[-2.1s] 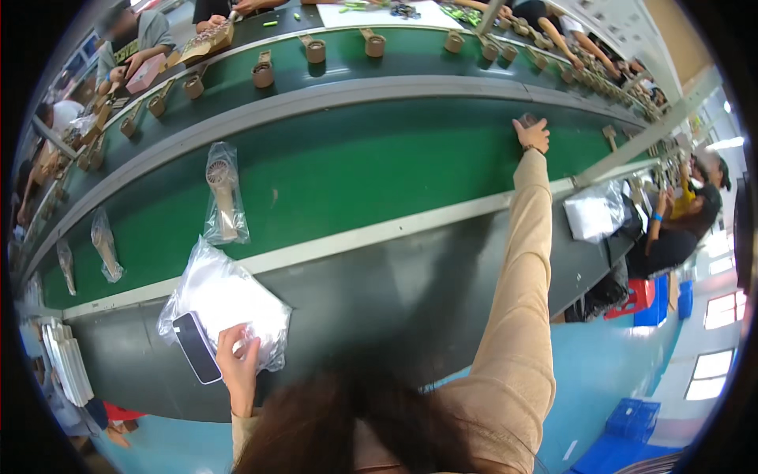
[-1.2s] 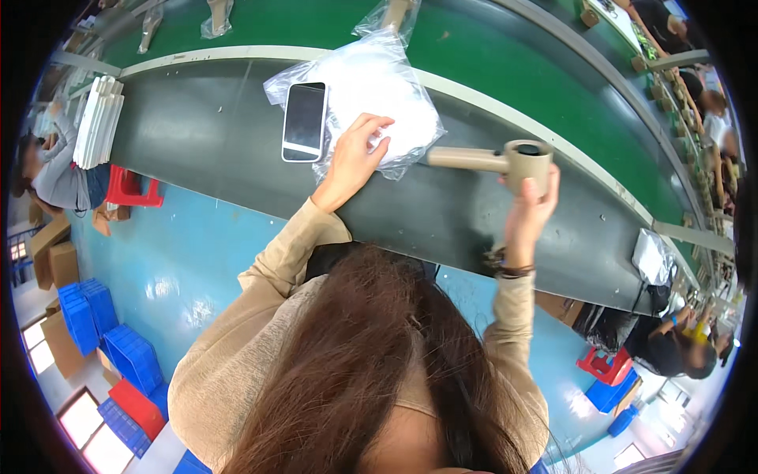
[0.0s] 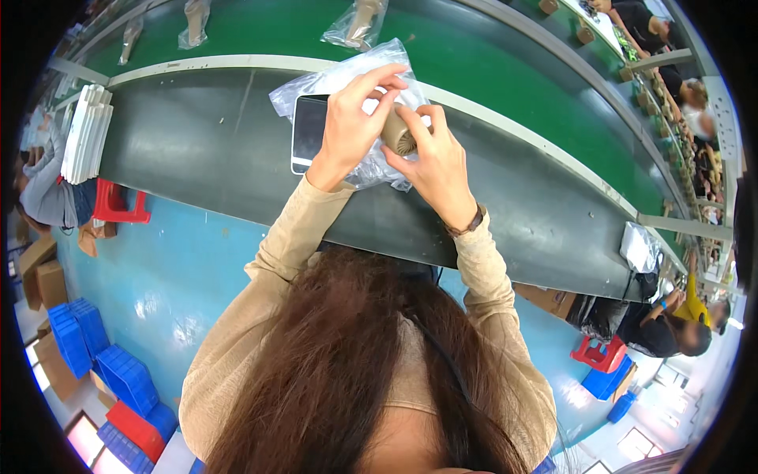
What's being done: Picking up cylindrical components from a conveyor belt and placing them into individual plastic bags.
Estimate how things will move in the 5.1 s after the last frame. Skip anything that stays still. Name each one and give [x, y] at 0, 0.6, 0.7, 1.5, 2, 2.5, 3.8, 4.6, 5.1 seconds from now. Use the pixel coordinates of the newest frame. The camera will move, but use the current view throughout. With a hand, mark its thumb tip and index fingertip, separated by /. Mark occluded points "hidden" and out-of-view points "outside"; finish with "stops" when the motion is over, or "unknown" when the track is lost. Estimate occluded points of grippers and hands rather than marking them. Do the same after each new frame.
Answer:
beige handheld fan: [399, 130] [405, 136] [407, 136] [413, 132] [504, 68] [452, 28] stops
clear plastic bag: [381, 148] [411, 148] [413, 147] [414, 137] [499, 73] [449, 30] stops
left hand: [393, 92]/[404, 67] [396, 84]/[407, 55] [398, 84]/[408, 55] [407, 84]/[410, 59] [413, 171]/[411, 155] [402, 160]/[402, 155] [400, 166]/[393, 155] [386, 151]/[387, 148] [404, 159]/[406, 139]
right hand: [389, 148]/[402, 109] [426, 136]/[424, 132] [428, 139]/[426, 136] [432, 97]/[432, 97] [529, 27]/[527, 29] [543, 38]/[546, 33] [516, 407]/outside [478, 215]/[481, 204] [467, 202]/[470, 191]

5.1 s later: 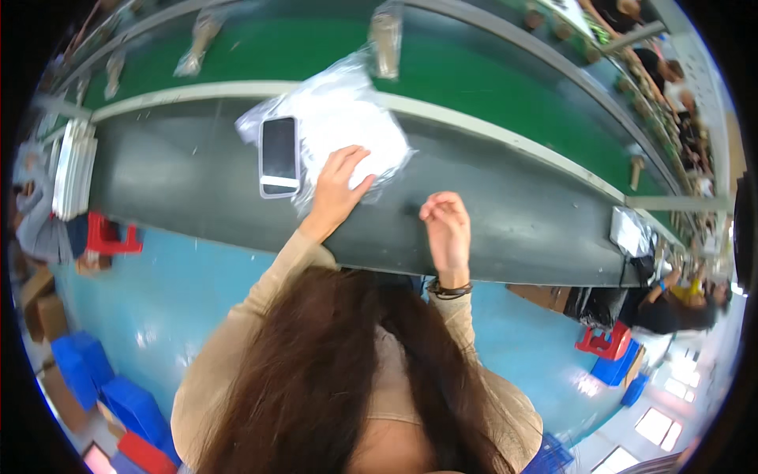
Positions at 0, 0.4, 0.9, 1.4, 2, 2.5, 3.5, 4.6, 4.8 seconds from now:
beige handheld fan: [636, 169] [636, 169] [636, 169] [636, 169] [636, 169] [636, 169] [636, 169] [603, 126] [594, 119]
left hand: [365, 176]/[364, 155] [351, 179]/[354, 172] [354, 175]/[355, 164] [355, 176]/[357, 166] [355, 175]/[358, 168] [356, 176]/[359, 168] [350, 176]/[351, 159] [331, 183]/[331, 178] [335, 187]/[333, 179]
right hand: [431, 210]/[432, 199] [445, 206]/[434, 216] [440, 162]/[427, 188] [439, 167]/[423, 185] [442, 168]/[416, 180] [451, 166]/[425, 177] [471, 189]/[445, 191] [591, 116]/[608, 127] [585, 115]/[600, 116]

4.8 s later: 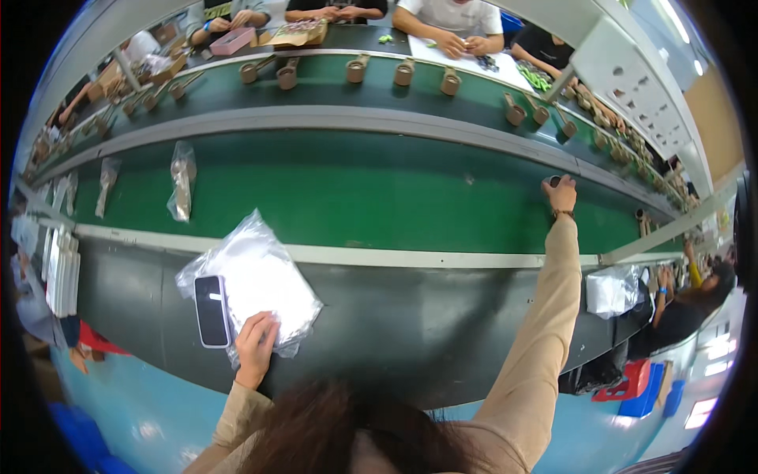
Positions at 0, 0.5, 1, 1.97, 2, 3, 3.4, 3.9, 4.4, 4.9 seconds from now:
beige handheld fan: [553, 185] [380, 299] [243, 344] [252, 274] [267, 261] [279, 203] stops
clear plastic bag: hidden hidden [233, 313] [258, 267] [272, 256] [279, 203] stops
left hand: [275, 325]/[270, 318] [271, 312]/[272, 290] [269, 326]/[270, 289] [224, 251]/[215, 222] [234, 264]/[228, 239] [286, 314]/[284, 309] [298, 317]/[292, 310] [275, 306]/[273, 295] [265, 307]/[266, 292] [276, 309]/[278, 302]
right hand: [545, 182]/[561, 177] [432, 286]/[442, 268] [282, 332]/[306, 312] [309, 213]/[308, 208] [323, 200]/[323, 196] [361, 194]/[366, 180] [356, 271]/[357, 262] [343, 279]/[343, 274] [336, 278]/[338, 276] [347, 277]/[349, 273]

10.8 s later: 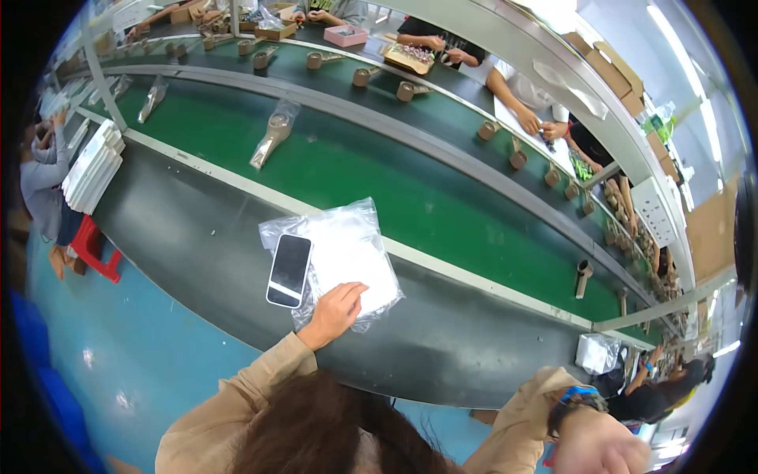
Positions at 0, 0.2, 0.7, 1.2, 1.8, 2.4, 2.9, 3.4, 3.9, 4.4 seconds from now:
beige handheld fan: [583, 276] [583, 276] [583, 276] [585, 275] [567, 270] [533, 261] [402, 316] [373, 289] [375, 285] [444, 219]
clear plastic bag: hidden hidden hidden hidden hidden hidden [357, 281] [359, 298] [377, 288] [443, 220]
left hand: [358, 298]/[364, 287] [358, 299]/[365, 287] [344, 295]/[351, 282] [359, 304]/[368, 290] [355, 303]/[362, 288] [357, 301]/[369, 277] [355, 312]/[375, 281] [352, 289]/[382, 254] [350, 258]/[377, 224] [372, 307]/[373, 296]
right hand: outside/[583, 458] [516, 444]/[567, 467] [490, 345]/[514, 332] [583, 274]/[589, 269] [566, 267]/[571, 254] [540, 256]/[540, 251] [395, 323]/[432, 308] [362, 294]/[383, 260] [392, 279]/[392, 281] [469, 177]/[467, 180]

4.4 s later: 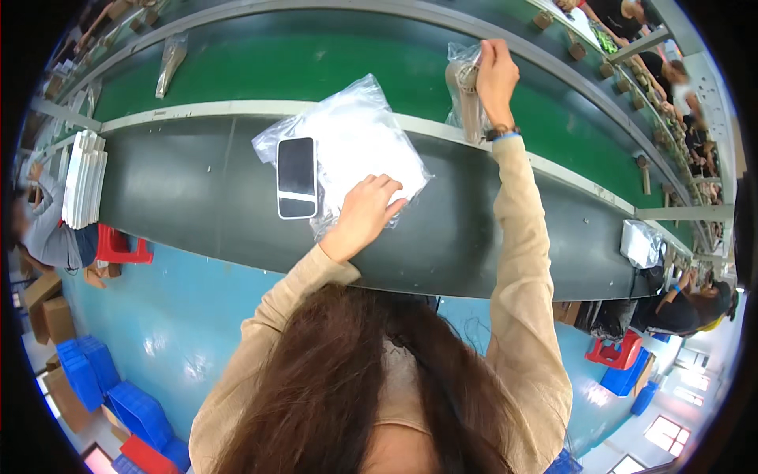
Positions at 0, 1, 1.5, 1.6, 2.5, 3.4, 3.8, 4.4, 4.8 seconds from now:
beige handheld fan: [467, 91] [447, 70] stops
beige handheld fan: [643, 172] [643, 172] [643, 172] [643, 172] [631, 162] [615, 134] [489, 203] [470, 192] [444, 203]
clear plastic bag: [465, 92] [450, 73] stops
left hand: [401, 202]/[400, 189] [388, 194]/[383, 190] [382, 191]/[387, 185] [381, 193]/[386, 184] [346, 204]/[349, 199] [352, 209]/[355, 201] [376, 196]/[387, 172] [368, 195]/[379, 163] [366, 190]/[376, 158]
right hand: [487, 44]/[486, 48] [485, 160]/[474, 158] [477, 164]/[469, 164] [473, 168]/[467, 167] [611, 160]/[626, 159] [613, 134]/[620, 134] [483, 220]/[483, 193] [492, 197]/[473, 180] [464, 218]/[467, 192]

